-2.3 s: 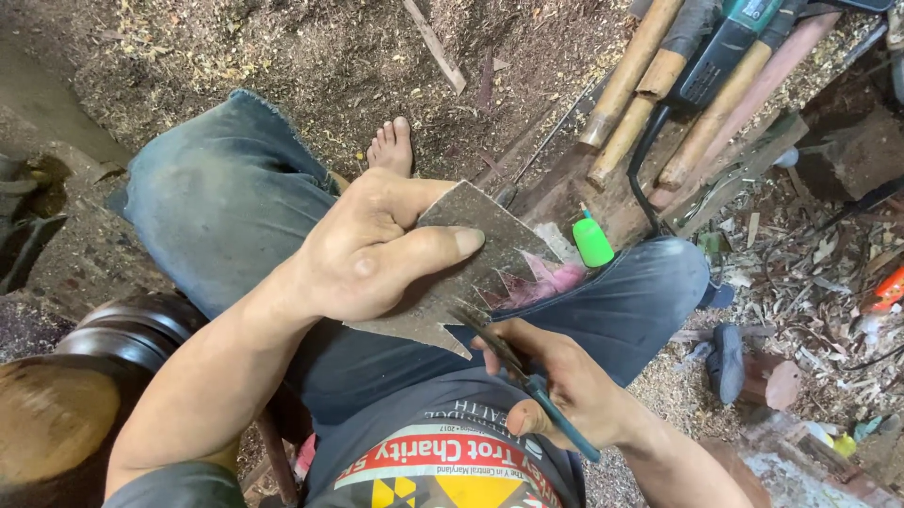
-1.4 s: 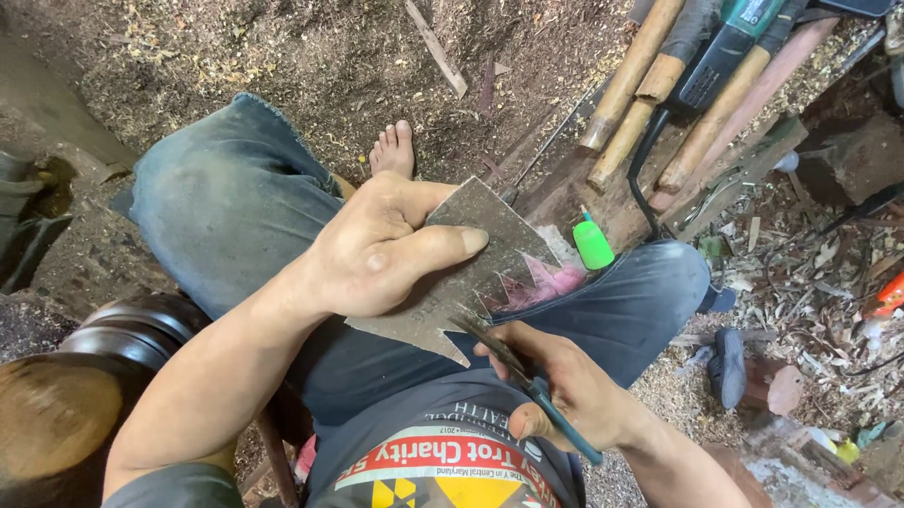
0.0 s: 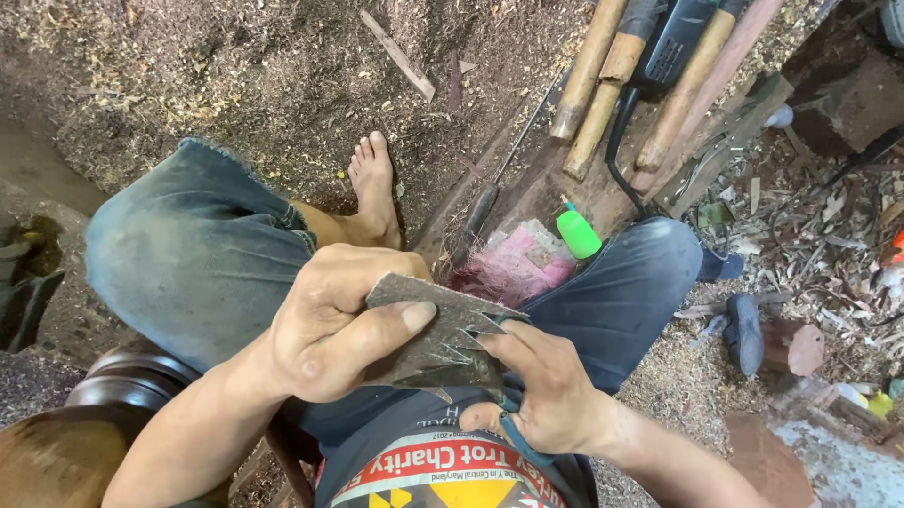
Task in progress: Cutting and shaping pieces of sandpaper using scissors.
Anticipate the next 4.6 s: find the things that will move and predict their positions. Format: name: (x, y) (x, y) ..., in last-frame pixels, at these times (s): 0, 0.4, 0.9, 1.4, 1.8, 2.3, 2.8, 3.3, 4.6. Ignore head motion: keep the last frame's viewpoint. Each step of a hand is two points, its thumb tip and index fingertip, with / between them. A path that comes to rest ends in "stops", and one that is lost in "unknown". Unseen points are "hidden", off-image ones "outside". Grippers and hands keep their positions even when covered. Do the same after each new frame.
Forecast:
brown sandpaper piece with zigzag edge: (438, 336) (442, 342) (443, 346) (445, 352) (446, 351) (449, 360) (427, 309) (449, 268) (472, 250)
scissors with teal handles: (506, 402) (502, 386) (496, 379) (498, 381) (502, 385) (505, 387) (559, 362) (589, 399) (589, 399)
bright green rounded cylinder: (578, 233) (578, 233) (578, 233) (578, 233) (578, 233) (578, 233) (578, 233) (566, 240) (506, 264)
left hand: (413, 310)/(410, 326) (416, 317)/(416, 324) (424, 323)/(417, 335) (430, 329)/(435, 341) (434, 327)/(434, 338) (440, 333)/(433, 347) (403, 267)/(430, 265) (426, 273)/(436, 265) (415, 309)/(491, 227)
right hand: (461, 427)/(480, 342) (460, 416)/(484, 343) (460, 416)/(481, 340) (465, 426)/(485, 343) (462, 446)/(484, 334) (470, 442)/(484, 338) (574, 432)/(578, 358) (564, 256)/(577, 224) (508, 266)/(573, 225)

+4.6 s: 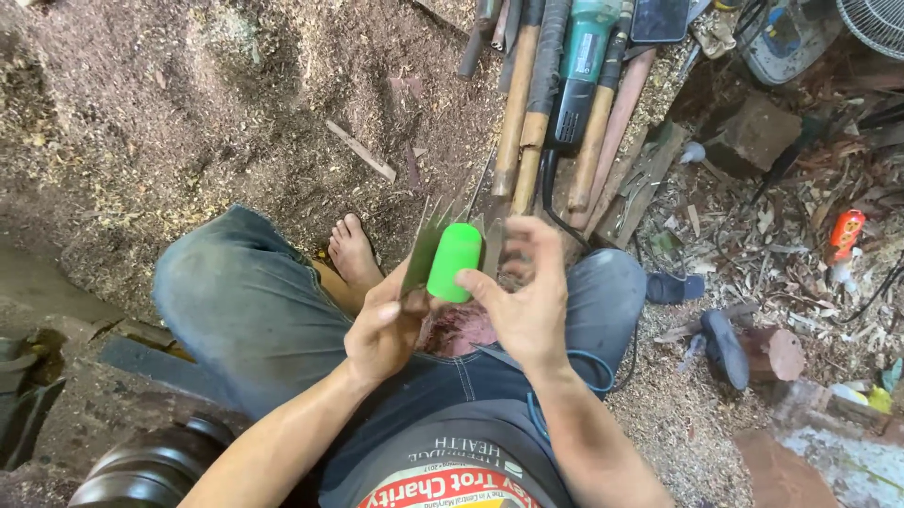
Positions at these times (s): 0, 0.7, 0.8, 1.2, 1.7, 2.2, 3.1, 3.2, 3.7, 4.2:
brown sandpaper piece with zigzag edge: (428, 257) (433, 282) (432, 285) (420, 306) (462, 346) (463, 398) (435, 419) (436, 421) (429, 448) (425, 434)
bright green rounded cylinder: (455, 262) (429, 274) (426, 283) (408, 307) (419, 353) (413, 389) (392, 398) (391, 399) (396, 402) (401, 405)
left hand: (389, 302)/(439, 238) (434, 317)/(424, 252) (435, 328)/(434, 266) (445, 336)/(435, 285) (485, 366)/(465, 331) (471, 395)/(461, 349) (469, 404)/(453, 365) (468, 409)/(452, 365) (464, 418)/(456, 377) (456, 384)/(441, 355)
right hand: (461, 270)/(500, 226) (439, 311)/(453, 277) (450, 316)/(450, 288) (448, 333)/(469, 321) (456, 379)/(485, 363) (482, 441)/(510, 355) (436, 414)/(438, 378) (439, 411)/(439, 381) (448, 415)/(446, 430) (446, 426)/(448, 399)

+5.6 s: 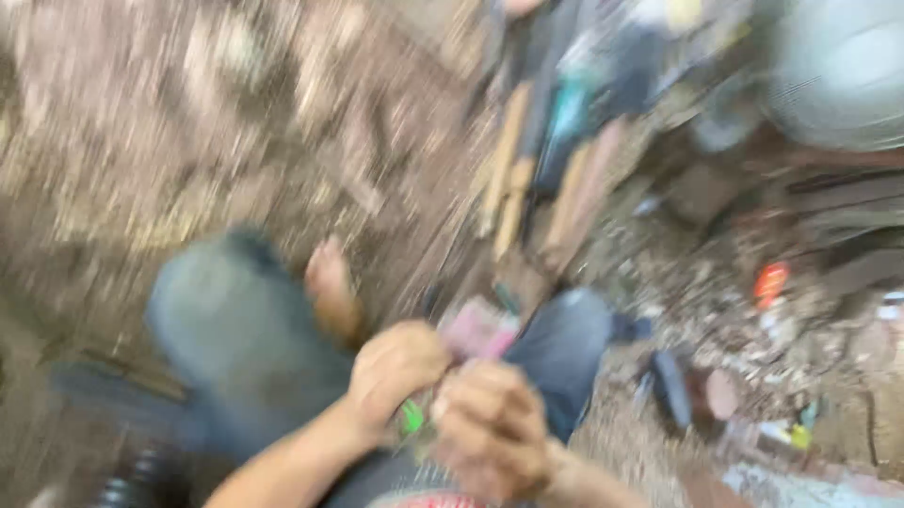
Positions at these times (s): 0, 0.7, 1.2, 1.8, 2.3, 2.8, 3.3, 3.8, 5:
brown sandpaper piece with zigzag edge: (421, 430) (429, 386) (433, 398) (411, 420) (416, 408) (423, 415) (400, 388) (385, 341) (381, 334)
scissors with teal handles: (526, 408) (526, 408) (526, 408) (526, 408) (526, 408) (526, 408) (526, 408) (526, 408) (503, 390)
bright green rounded cylinder: (411, 416) (418, 392) (419, 403) (402, 407) (412, 394) (421, 398) (395, 374) (378, 337) (380, 319)
left hand: (452, 401)/(438, 367) (465, 397)/(446, 365) (466, 413)/(451, 377) (431, 442)/(434, 411) (442, 439)/(442, 407) (447, 444)/(449, 410) (437, 427)/(437, 400) (396, 355)/(398, 324) (425, 353)/(419, 323)
right hand: (425, 438)/(443, 413) (440, 402)/(457, 388) (436, 422)/(455, 388) (441, 448)/(449, 406) (441, 433)/(431, 395) (437, 410)/(397, 346) (463, 378)/(455, 312) (390, 390)/(423, 347) (534, 402)/(520, 392)

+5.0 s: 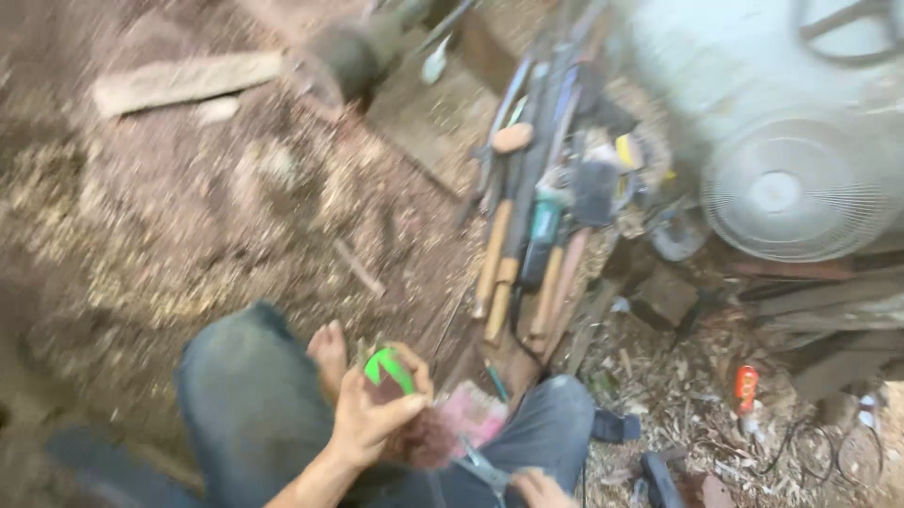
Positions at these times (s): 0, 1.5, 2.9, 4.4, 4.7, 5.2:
brown sandpaper piece with zigzag edge: (388, 387) (432, 419) (447, 411) (443, 392) (453, 400) (435, 407)
scissors with teal handles: (494, 477) (580, 466) (508, 388) (528, 413) (485, 419) (481, 424)
bright green rounded cylinder: (388, 373) (447, 414) (429, 416) (421, 402) (417, 398) (418, 408)
left hand: (427, 405)/(423, 379) (410, 425)/(472, 372) (431, 416)/(442, 391) (448, 382)/(427, 357) (452, 391)/(429, 365) (455, 405)/(429, 378)
right hand: (526, 490)/(512, 478) (552, 501)/(548, 446) (466, 409)/(488, 383) (499, 442)/(527, 381) (460, 450)/(483, 384) (454, 456)/(482, 391)

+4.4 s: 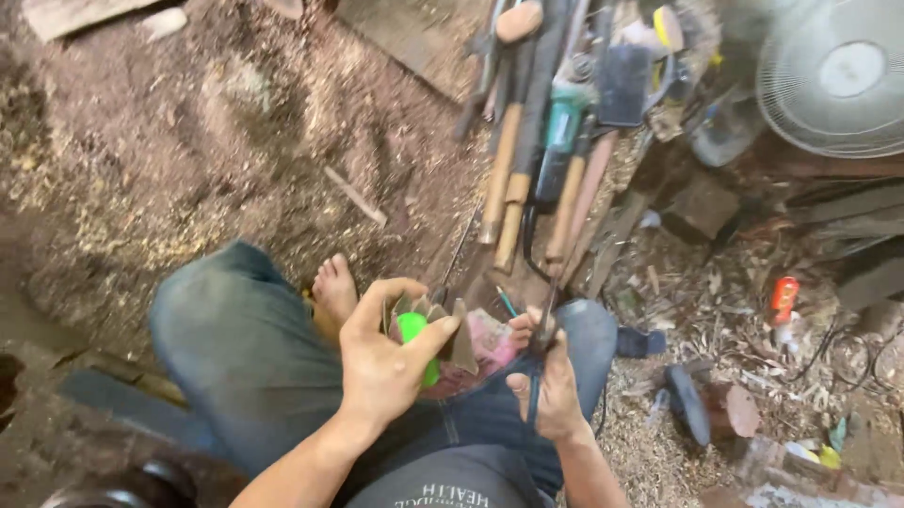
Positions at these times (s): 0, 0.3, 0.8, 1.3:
brown sandpaper piece with zigzag edge: (441, 332) (451, 341) (431, 349) (422, 357)
scissors with teal handles: (540, 346) (490, 357) (486, 361) (485, 364)
left hand: (446, 321)/(421, 295) (451, 330)/(423, 303) (454, 345)/(423, 318) (448, 350)/(420, 323)
right hand: (507, 377)/(539, 312) (464, 390)/(487, 320) (456, 397)/(485, 328) (456, 405)/(485, 339)

